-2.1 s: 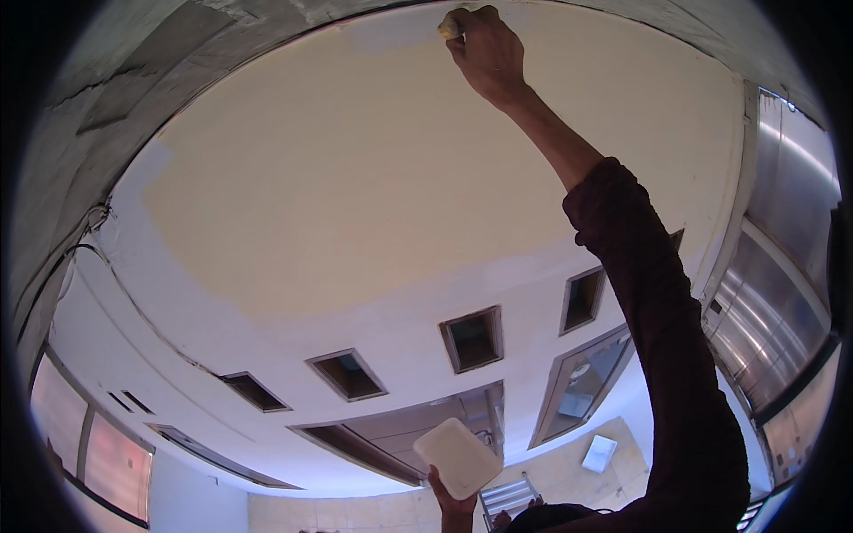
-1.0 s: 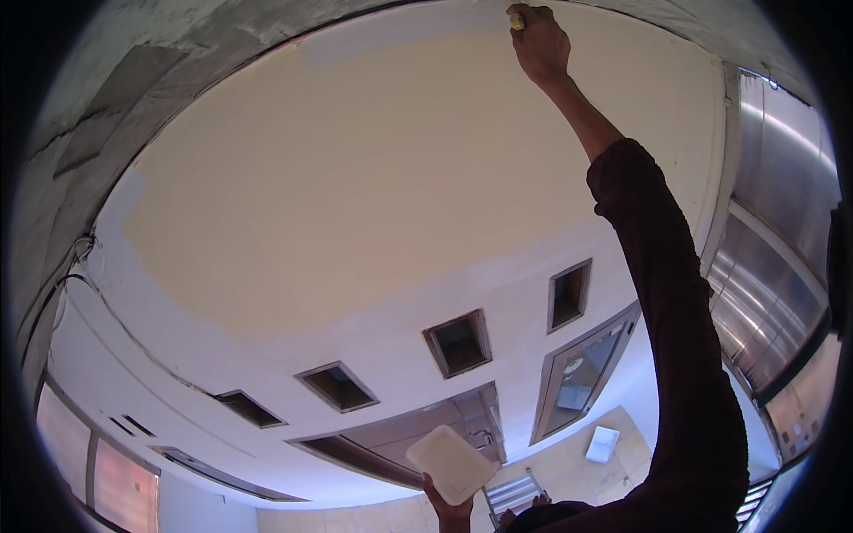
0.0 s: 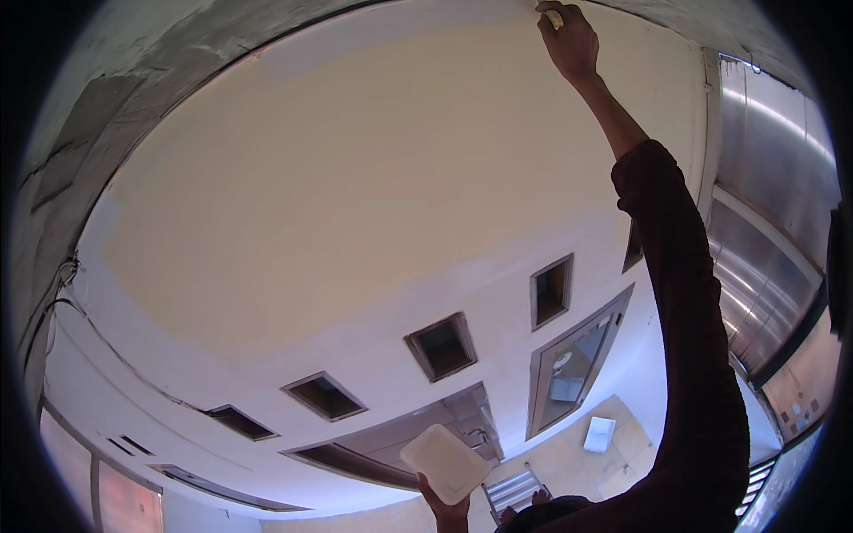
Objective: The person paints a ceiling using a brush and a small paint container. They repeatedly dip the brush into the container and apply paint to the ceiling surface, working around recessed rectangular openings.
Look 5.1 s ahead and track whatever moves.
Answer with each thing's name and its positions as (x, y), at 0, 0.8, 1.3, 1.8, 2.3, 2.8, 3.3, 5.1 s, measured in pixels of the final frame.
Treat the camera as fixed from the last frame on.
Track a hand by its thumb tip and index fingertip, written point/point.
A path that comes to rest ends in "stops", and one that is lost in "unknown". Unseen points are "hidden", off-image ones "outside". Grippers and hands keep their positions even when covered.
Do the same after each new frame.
paintbrush with yellow handle: (550, 13) (319, 47) (207, 112) (236, 80) (237, 79) (230, 87) (370, 28) (460, 391)
white plastic paint container: (444, 464) (434, 475) (427, 483) (419, 490) (417, 486) (419, 486) (429, 478) (453, 431)
left hand: (416, 476)/(432, 454) (409, 490)/(425, 467) (401, 498)/(415, 475) (394, 506)/(406, 481) (393, 501)/(407, 477) (394, 501)/(408, 476) (402, 492)/(417, 469) (420, 442)/(442, 414)
right hand: (539, 20)/(539, 8) (324, 50)/(326, 39) (199, 127)/(202, 115) (237, 76)/(251, 82) (236, 68)/(249, 73) (222, 87)/(231, 91) (370, 19)/(377, 27) (456, 392)/(457, 386)

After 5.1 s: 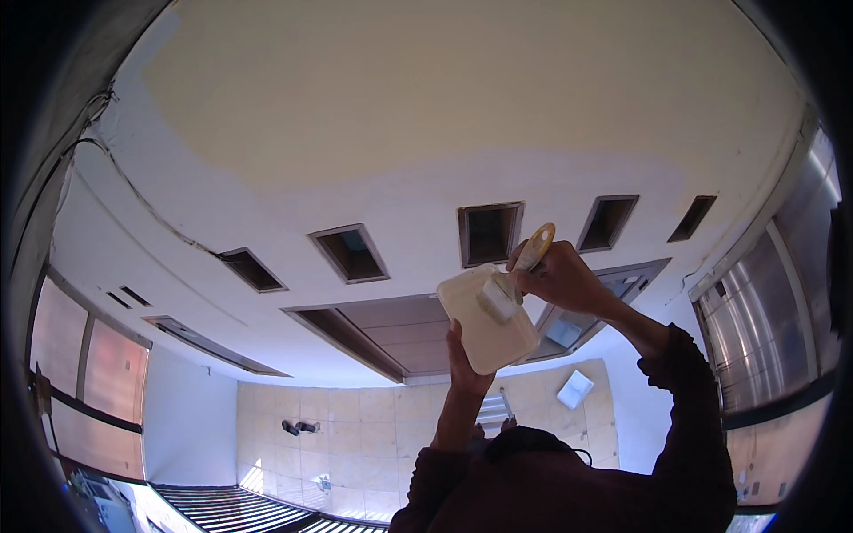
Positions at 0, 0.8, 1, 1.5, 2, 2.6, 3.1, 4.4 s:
paintbrush with yellow handle: (516, 276) (510, 58) outside outside outside outside outside outside
white plastic paint container: (486, 320) (460, 336) (451, 349) (438, 358) (440, 360) (454, 355) stops
left hand: (451, 321)/(479, 299) (424, 340)/(451, 318) (416, 357)/(444, 333) (407, 369)/(430, 345) (408, 370)/(431, 348) (421, 362)/(444, 342) stops
right hand: (513, 275)/(513, 270) (529, 56)/(522, 47) outside outside outside outside outside outside

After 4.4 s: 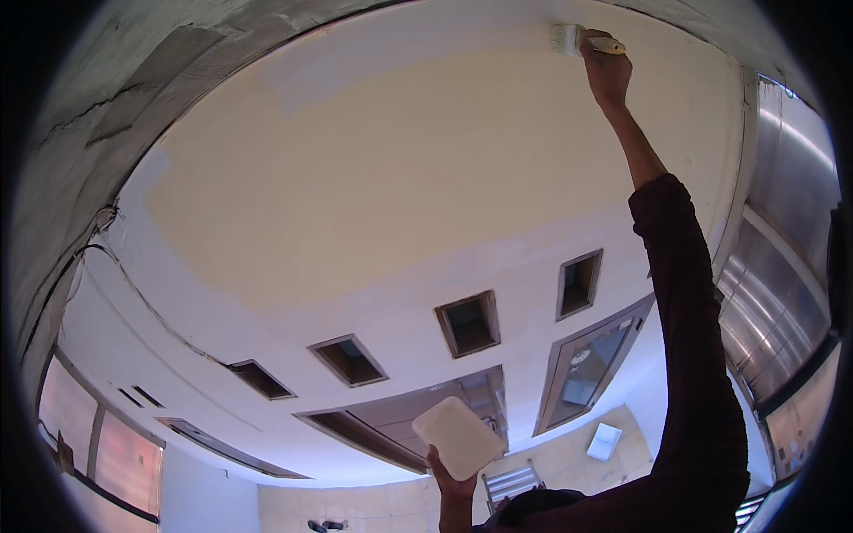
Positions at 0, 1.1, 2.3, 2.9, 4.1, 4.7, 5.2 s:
paintbrush with yellow handle: (588, 41) (234, 121) (273, 85) (464, 33) (555, 38) (455, 51) (615, 55)
white plastic paint container: (457, 437) (421, 458) (421, 461) (426, 456) (434, 450) (445, 441) (450, 440)
left hand: (427, 447)/(448, 427) (393, 470)/(410, 449) (392, 473)/(408, 450) (398, 468)/(416, 447) (406, 462)/(421, 440) (416, 450)/(432, 428) (420, 450)/(439, 430)
right hand: (584, 40)/(582, 31) (231, 135)/(226, 125) (267, 98)/(266, 89) (452, 37)/(451, 25) (556, 34)/(550, 29) (452, 62)/(448, 50) (613, 51)/(609, 44)

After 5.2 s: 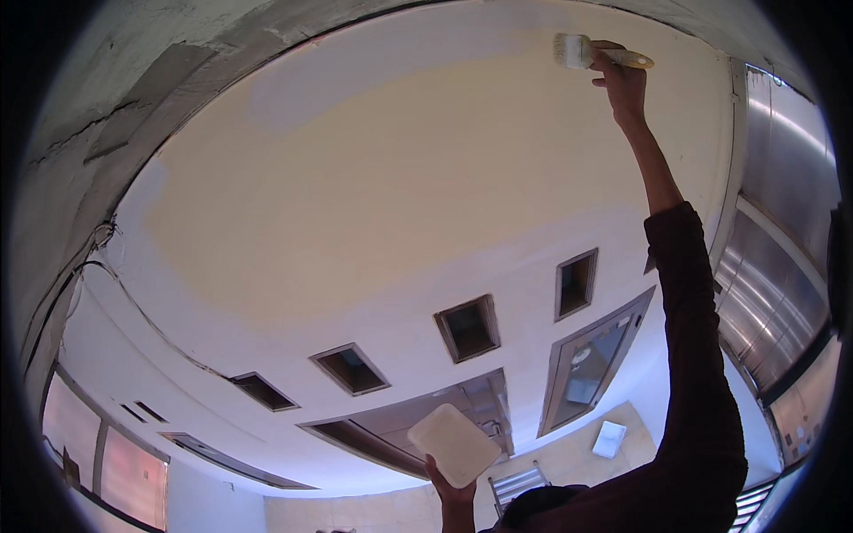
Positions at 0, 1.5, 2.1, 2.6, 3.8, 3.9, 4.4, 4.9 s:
paintbrush with yellow handle: (598, 55) (546, 231) (552, 74) (577, 34) (590, 15) (574, 12) (575, 12) (526, 23)
white plastic paint container: (453, 445) (473, 422) (464, 435) (462, 435) (462, 435) (461, 436) (463, 438) (466, 440)
left hand: (423, 456)/(442, 435) (440, 431)/(461, 409) (431, 448)/(452, 425) (431, 447)/(452, 424) (432, 443)/(447, 425) (437, 444)/(447, 429) stops
right hand: (596, 51)/(592, 44) (564, 229)/(552, 226) (551, 70)/(550, 63) (571, 37)/(571, 27) (586, 19)/(586, 7) (570, 17)/(568, 6) (572, 16)/(572, 8) (520, 20)/(520, 20)

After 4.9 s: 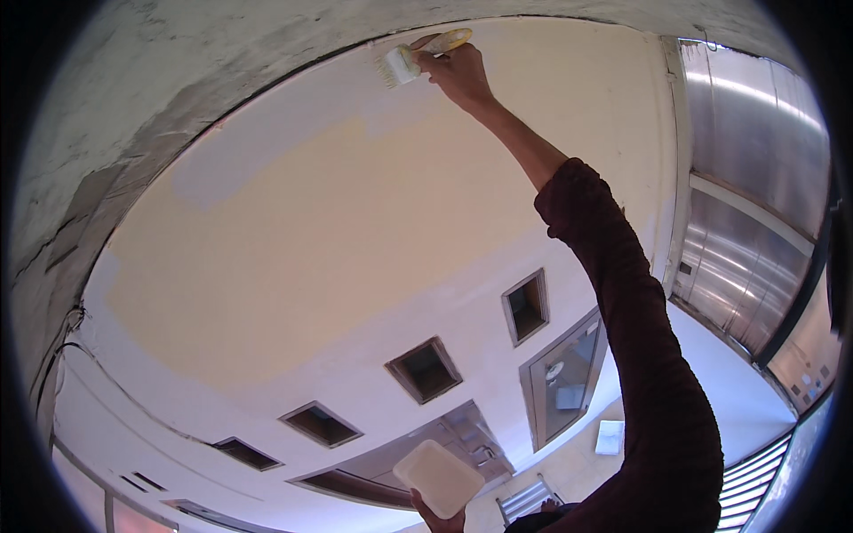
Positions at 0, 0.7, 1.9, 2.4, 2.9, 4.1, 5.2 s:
paintbrush with yellow handle: (421, 56) (407, 49) (342, 142) (494, 100) (374, 137) (301, 181) (444, 438)
white plastic paint container: (439, 478) (440, 476) (440, 476) (441, 476) (445, 473) (431, 480) (448, 454)
left hand: (409, 490)/(423, 469) (409, 490)/(427, 468) (410, 490)/(428, 468) (412, 489)/(429, 466) (413, 487)/(431, 464) (402, 493)/(419, 471) (418, 465)/(439, 440)
right hand: (413, 56)/(417, 54) (405, 58)/(404, 43) (343, 155)/(336, 144) (493, 101)/(489, 96) (377, 151)/(366, 138) (310, 188)/(296, 181) (447, 449)/(445, 440)

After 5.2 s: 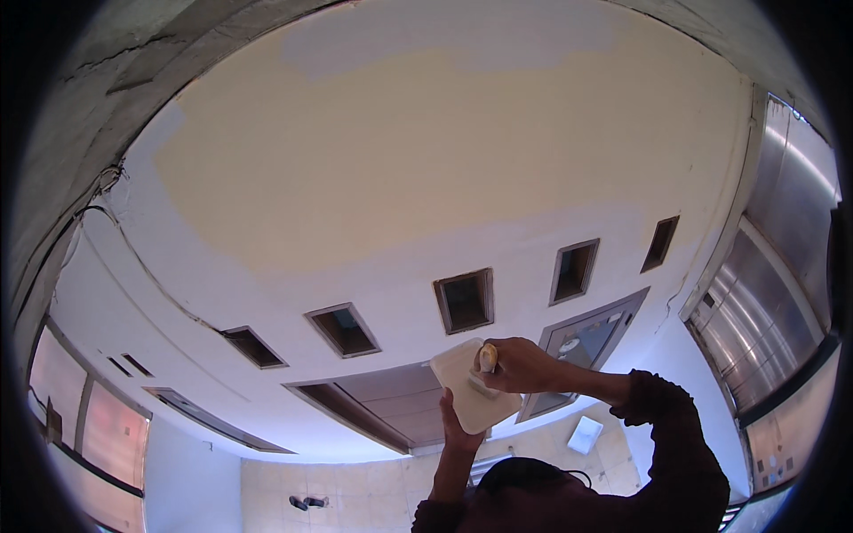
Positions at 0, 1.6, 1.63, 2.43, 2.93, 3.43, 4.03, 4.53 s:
paintbrush with yellow handle: (485, 365) (507, 352) (511, 351) (397, 119) (419, 77) (546, 65) (329, 109) (260, 143)
white plastic paint container: (475, 386) (472, 386) (472, 386) (436, 402) (432, 407) (432, 410) (417, 422) (404, 431)
left hand: (444, 391)/(468, 371) (443, 391)/(466, 372) (442, 391)/(465, 372) (404, 412)/(426, 390) (399, 419)/(421, 397) (400, 420)/(422, 401) (388, 434)/(406, 411) (378, 446)/(394, 422)
right hand: (485, 376)/(484, 368) (509, 350)/(509, 350) (511, 349)/(510, 349) (393, 122)/(396, 111) (409, 80)/(414, 71) (536, 64)/(538, 56) (327, 121)/(321, 108) (263, 152)/(257, 143)

